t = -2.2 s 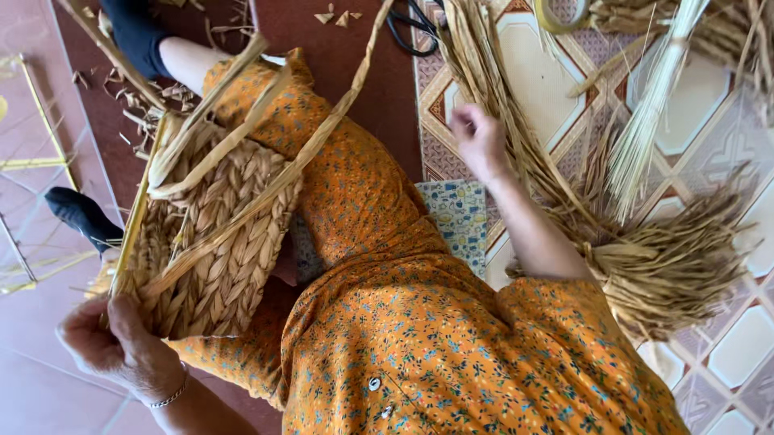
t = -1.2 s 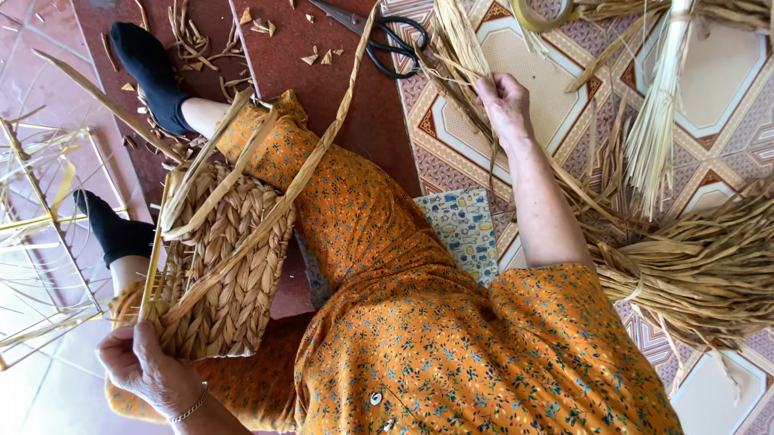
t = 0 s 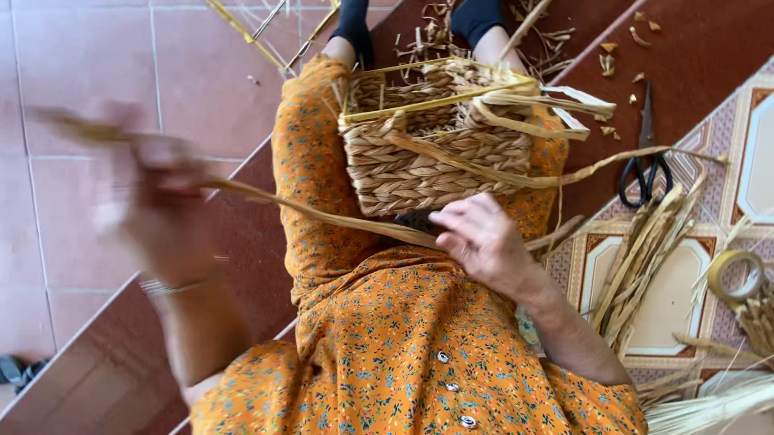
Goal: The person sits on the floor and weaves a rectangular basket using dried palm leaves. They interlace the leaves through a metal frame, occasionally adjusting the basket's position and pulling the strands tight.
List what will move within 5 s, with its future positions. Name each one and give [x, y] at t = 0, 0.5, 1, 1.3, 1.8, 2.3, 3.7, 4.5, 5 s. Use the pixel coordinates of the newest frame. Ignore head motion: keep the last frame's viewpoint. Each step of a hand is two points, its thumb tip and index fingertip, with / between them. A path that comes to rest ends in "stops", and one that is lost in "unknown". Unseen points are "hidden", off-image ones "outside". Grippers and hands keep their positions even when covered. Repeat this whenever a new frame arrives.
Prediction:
woven rectangular basket: [435, 143] [411, 148] [418, 146] [417, 142] [416, 139] [419, 139] [414, 140] [434, 150] [428, 150]
long dried palm leaf strand: [308, 213] [153, 194] [288, 140] [296, 149] [280, 135] [303, 137] [286, 176] [318, 179] [311, 176]
left hand: [113, 150]/[128, 122] [248, 163]/[248, 158] [373, 109]/[370, 97] [371, 159]/[379, 142] [347, 115]/[345, 85] [373, 143]/[378, 128] [359, 135]/[358, 129] [438, 114]/[438, 119] [389, 101]/[410, 99]
right hand: [435, 239]/[433, 214] [391, 131]/[387, 113] [387, 118]/[384, 108] [382, 117]/[381, 114] [374, 126]/[379, 120] [384, 131]/[388, 125] [440, 153]/[445, 143] [413, 107]/[436, 90] [413, 143]/[413, 128]

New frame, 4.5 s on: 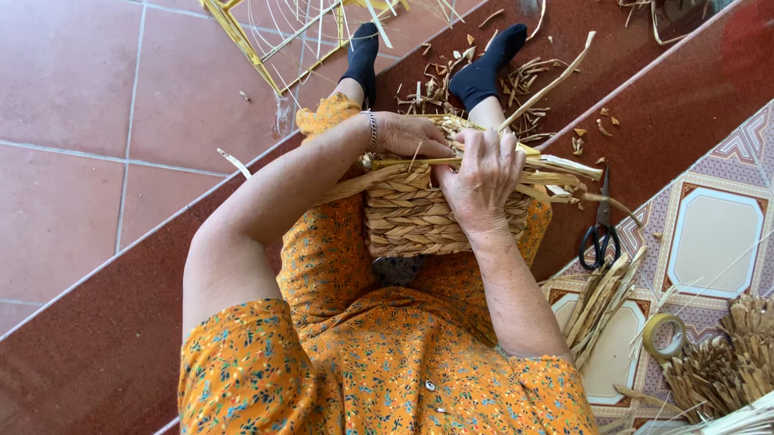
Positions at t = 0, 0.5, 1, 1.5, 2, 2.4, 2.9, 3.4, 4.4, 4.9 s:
long dried palm leaf strand: [333, 192] [330, 188] [339, 188] [324, 189] [325, 186] [326, 184] [330, 186] [332, 223] [328, 202] [320, 203]
left hand: [454, 157]/[449, 161] [406, 135]/[424, 137] [414, 95]/[417, 91] [375, 61]/[380, 73] [314, 67]/[320, 59] [206, 12]/[218, 2] [385, 124]/[380, 117] [396, 163]/[400, 158] [386, 174]/[388, 165] [400, 170]/[396, 164]
right hand: [435, 146]/[462, 137] [434, 178]/[436, 165] [424, 186]/[428, 168] [424, 183]/[428, 166] [423, 181]/[430, 164] [431, 169]/[440, 155] [405, 173]/[405, 159] [410, 185]/[412, 181] [410, 183]/[410, 178] [409, 185]/[406, 185]

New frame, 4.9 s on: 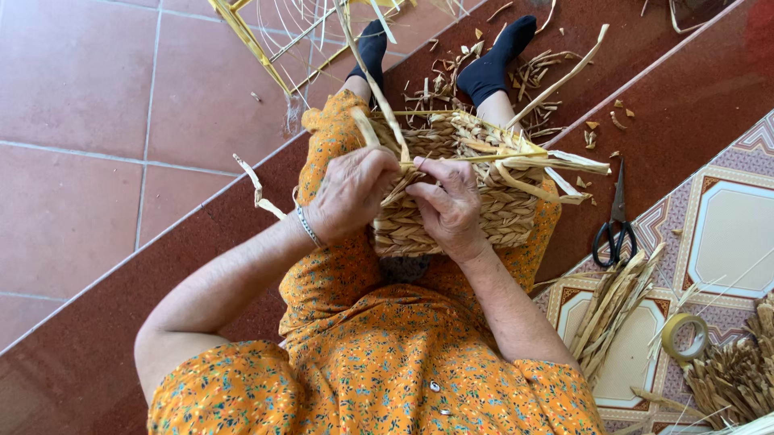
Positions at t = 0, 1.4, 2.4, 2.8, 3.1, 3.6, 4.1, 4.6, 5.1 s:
long dried palm leaf strand: [321, 208] [328, 212] [325, 209] [319, 207] [319, 207] [323, 203] [325, 173] [332, 173] [323, 171]
left hand: [400, 175]/[395, 169] outside outside/[329, 3] [25, 64]/[43, 59] [134, 160]/[170, 166] [359, 188]/[354, 181] [359, 164]/[351, 152] [373, 165]/[362, 148] [356, 166]/[350, 146]
right hand: [410, 190]/[407, 189] [418, 184]/[406, 176] [424, 159]/[426, 139] [431, 159]/[426, 147] [437, 162]/[435, 155] [435, 172]/[435, 163] [410, 176]/[411, 155] stops

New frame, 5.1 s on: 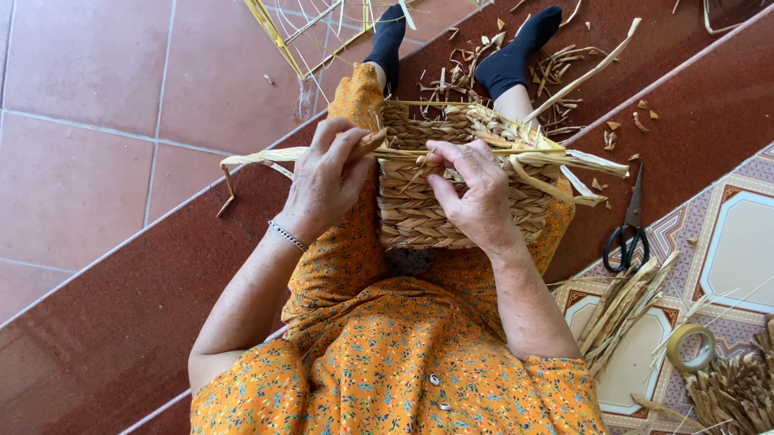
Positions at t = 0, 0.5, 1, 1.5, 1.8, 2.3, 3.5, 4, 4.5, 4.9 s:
long dried palm leaf strand: [336, 163] [326, 202] [319, 180] [320, 180] [322, 181] [320, 177] [326, 183] [323, 179] stops
left hand: [370, 159]/[365, 138] [374, 199]/[366, 194] [366, 170]/[358, 159] [373, 178]/[361, 161] [375, 177]/[364, 148] [408, 166]/[412, 155] [421, 172]/[407, 168] [379, 193]/[381, 182] [388, 193]/[389, 180] [390, 179]/[390, 171]
right hand: [428, 177]/[430, 148] [419, 163]/[425, 159] [428, 162]/[429, 157] [440, 162]/[446, 156] [427, 162]/[437, 162] [444, 175]/[447, 172] [424, 159]/[415, 159] [529, 106]/[542, 91] [479, 154]/[469, 154] [466, 158]/[456, 158]

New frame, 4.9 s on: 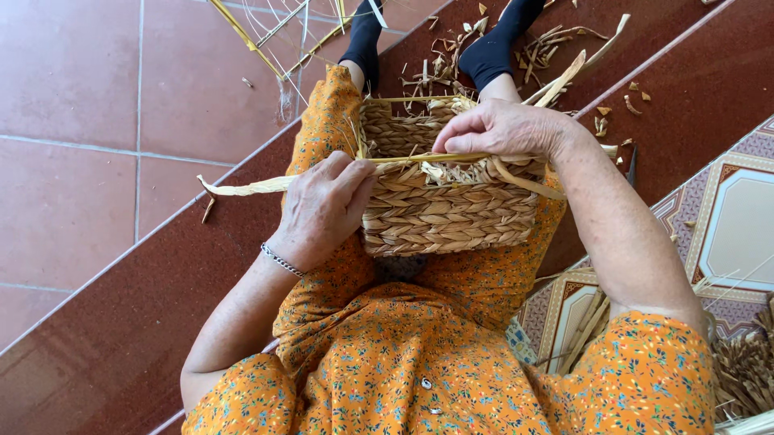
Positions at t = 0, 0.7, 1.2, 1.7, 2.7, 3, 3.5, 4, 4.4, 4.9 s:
long dried palm leaf strand: [298, 182] [295, 185] [289, 197] [285, 209] [391, 236] [392, 235] [415, 247] [427, 249] [412, 234] [419, 224]
left hand: [371, 182]/[369, 174] [365, 186]/[372, 167] [360, 172]/[362, 160] [356, 173]/[356, 170] [425, 179]/[421, 160] [383, 191]/[380, 141] [410, 118]/[407, 110] [423, 173]/[427, 166] [384, 221]/[383, 204] [403, 160]/[404, 131]
right hand: [450, 154]/[441, 155] [461, 184]/[453, 157] [456, 176]/[459, 148] [437, 203]/[441, 199] [432, 180]/[432, 152] [425, 166]/[426, 156] [414, 184]/[414, 172] [423, 188]/[424, 176] [421, 164]/[422, 158] [418, 163]/[425, 149]

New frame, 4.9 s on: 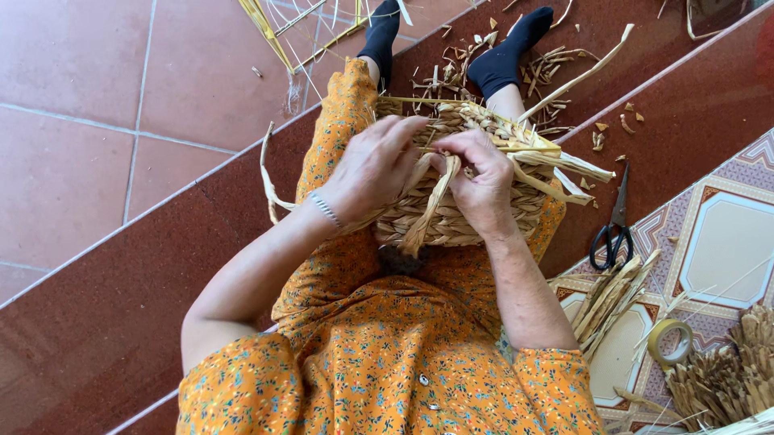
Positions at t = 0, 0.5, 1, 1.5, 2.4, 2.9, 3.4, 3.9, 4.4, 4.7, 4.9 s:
long dried palm leaf strand: [426, 217] [421, 212] [295, 148] [321, 198] [315, 160] [330, 162] [300, 181] [296, 197] [304, 193] stops
left hand: [417, 153]/[421, 124] [418, 205]/[426, 182] [387, 177]/[377, 134] [376, 192]/[365, 179] [240, 215]/[247, 198] [313, 148]/[313, 137] [395, 192]/[397, 161] [375, 185]/[381, 156] [385, 157]/[390, 154] [392, 157]/[403, 167] [389, 153]/[409, 155]
right hand: [431, 157]/[439, 143] [428, 151]/[434, 142] [421, 168]/[420, 158] [419, 145]/[430, 136] [402, 172]/[393, 158] [399, 182]/[415, 182] [407, 182]/[418, 184] [400, 182]/[416, 182] [394, 187]/[411, 179] stops

